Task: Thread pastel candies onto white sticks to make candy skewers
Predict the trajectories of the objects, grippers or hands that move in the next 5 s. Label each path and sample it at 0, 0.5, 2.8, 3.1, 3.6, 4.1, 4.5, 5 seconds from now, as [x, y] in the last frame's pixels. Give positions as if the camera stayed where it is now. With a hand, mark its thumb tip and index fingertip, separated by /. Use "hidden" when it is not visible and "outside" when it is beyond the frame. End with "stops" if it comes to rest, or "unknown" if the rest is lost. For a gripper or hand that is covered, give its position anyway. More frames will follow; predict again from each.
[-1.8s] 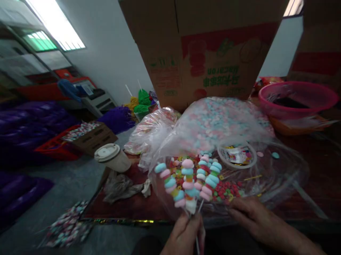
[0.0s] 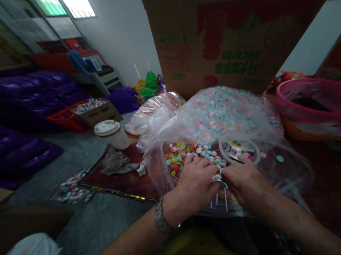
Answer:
pink, blue and green candy skewer: [235, 175] [235, 175] [239, 199] [232, 198] [221, 189] [212, 194] [213, 176] [195, 180]
clear printed candy wrapper: [218, 178] [218, 180] [221, 192] [219, 193] [212, 183] [209, 175] [206, 169] [193, 174]
left hand: [221, 183]/[219, 176] [209, 189]/[206, 172] [206, 192]/[211, 187] [214, 195]/[215, 187] [212, 196]/[206, 185] [226, 217]/[230, 182] [192, 164]/[181, 164] [189, 152]/[190, 152]
right hand: [226, 179]/[226, 184] [214, 184]/[217, 189] unknown

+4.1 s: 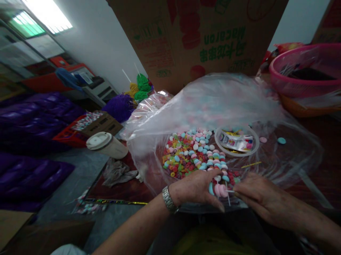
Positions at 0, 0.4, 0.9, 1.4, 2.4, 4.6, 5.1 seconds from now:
pink, blue and green candy skewer: [214, 188] [211, 171] [193, 179] [193, 172] [169, 172] [186, 199] [187, 201]
clear printed candy wrapper: [204, 173] [199, 167] [187, 174] [192, 172] [179, 175] [189, 189] [189, 191]
left hand: [226, 214]/[228, 176] [183, 166]/[173, 166] [180, 153]/[182, 152] [184, 157]/[196, 163] [201, 187]/[211, 195] [195, 181]/[196, 185] [195, 182]/[194, 191]
right hand: [235, 194]/[239, 206] [237, 181]/[241, 194] [215, 194]/[216, 209] [210, 190]/[215, 203] [204, 189]/[202, 198] unknown

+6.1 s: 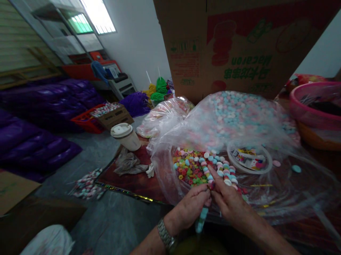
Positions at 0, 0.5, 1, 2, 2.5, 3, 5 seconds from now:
pink, blue and green candy skewer: [202, 216] [203, 220] [205, 219] [204, 214] [203, 211] [197, 201] hidden
clear printed candy wrapper: [203, 214] [203, 218] [206, 215] [205, 210] [204, 207] [198, 200] hidden
left hand: [211, 195]/[209, 201] [212, 187]/[211, 204] [216, 187]/[214, 203] [211, 187]/[206, 180] [179, 179]/[198, 210] [173, 180]/[202, 182] [234, 191]/[233, 193]
right hand: [213, 191]/[208, 167] [213, 200]/[204, 175] [212, 193]/[214, 196] [219, 185]/[218, 194] [212, 190]/[217, 202] [202, 197]/[206, 209] unknown

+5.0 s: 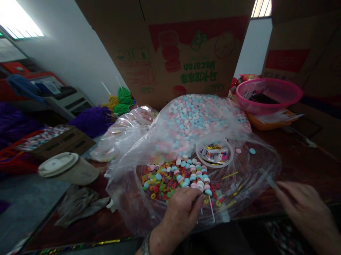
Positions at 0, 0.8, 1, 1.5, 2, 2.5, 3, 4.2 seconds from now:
pink, blue and white candy skewer: [199, 177] [199, 177] [199, 177] [199, 177] [199, 177] [202, 180] [206, 176] [198, 196]
clear printed candy wrapper: hidden [212, 183] [204, 204] [194, 212] [195, 207] [175, 196] [170, 191] [169, 199]
left hand: [203, 198]/[204, 199] [207, 194]/[203, 176] [194, 212]/[203, 210] [191, 211]/[190, 217] [184, 215]/[183, 223] [163, 205]/[165, 210] [156, 204]/[159, 208] [155, 202]/[157, 206]

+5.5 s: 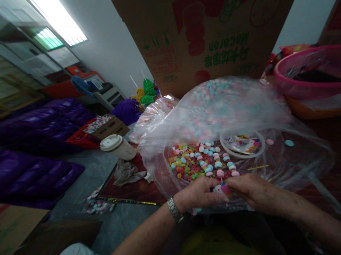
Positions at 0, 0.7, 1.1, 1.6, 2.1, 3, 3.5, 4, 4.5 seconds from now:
pink, blue and white candy skewer: [210, 197] [205, 194] [205, 198] [206, 202] [206, 204] [211, 194] [207, 204] [207, 209] [209, 206]
clear printed candy wrapper: [220, 191] [214, 186] [212, 183] [214, 193] [211, 197] [217, 184] [213, 190] [212, 195] [217, 188]
left hand: [228, 200]/[221, 201] [219, 179]/[221, 187] [217, 182]/[220, 185] [219, 179]/[216, 193] [222, 182]/[220, 172] [215, 180]/[214, 185] [221, 189]/[222, 190] [214, 187]/[215, 196] [216, 186]/[221, 197]
right hand: [231, 190]/[236, 199] [225, 175]/[234, 184] [223, 177]/[221, 173] [218, 198]/[216, 201] [216, 192]/[219, 194] [226, 176]/[231, 176] [220, 185]/[218, 192] [220, 189]/[217, 192] [220, 196]/[218, 195]

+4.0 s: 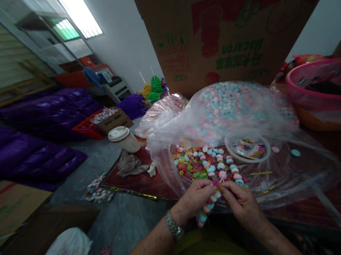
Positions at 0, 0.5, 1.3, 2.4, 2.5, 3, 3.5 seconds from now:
pink, blue and white candy skewer: [208, 206] [210, 204] [213, 200] [204, 211] [199, 210] [209, 188] hidden
clear printed candy wrapper: [214, 194] [220, 187] [218, 190] [207, 209] [202, 210] [213, 185] hidden
left hand: [217, 186]/[216, 196] [219, 186]/[223, 197] [222, 189]/[223, 178] [227, 196]/[224, 201] [226, 203]/[222, 204] [214, 188]/[214, 194] [216, 193]/[220, 192]
right hand: [223, 188]/[219, 192] [222, 195]/[220, 195] [222, 188]/[221, 187] [226, 196]/[215, 192] [228, 200]/[222, 200] [231, 185]/[226, 189] [223, 192]/[227, 204]

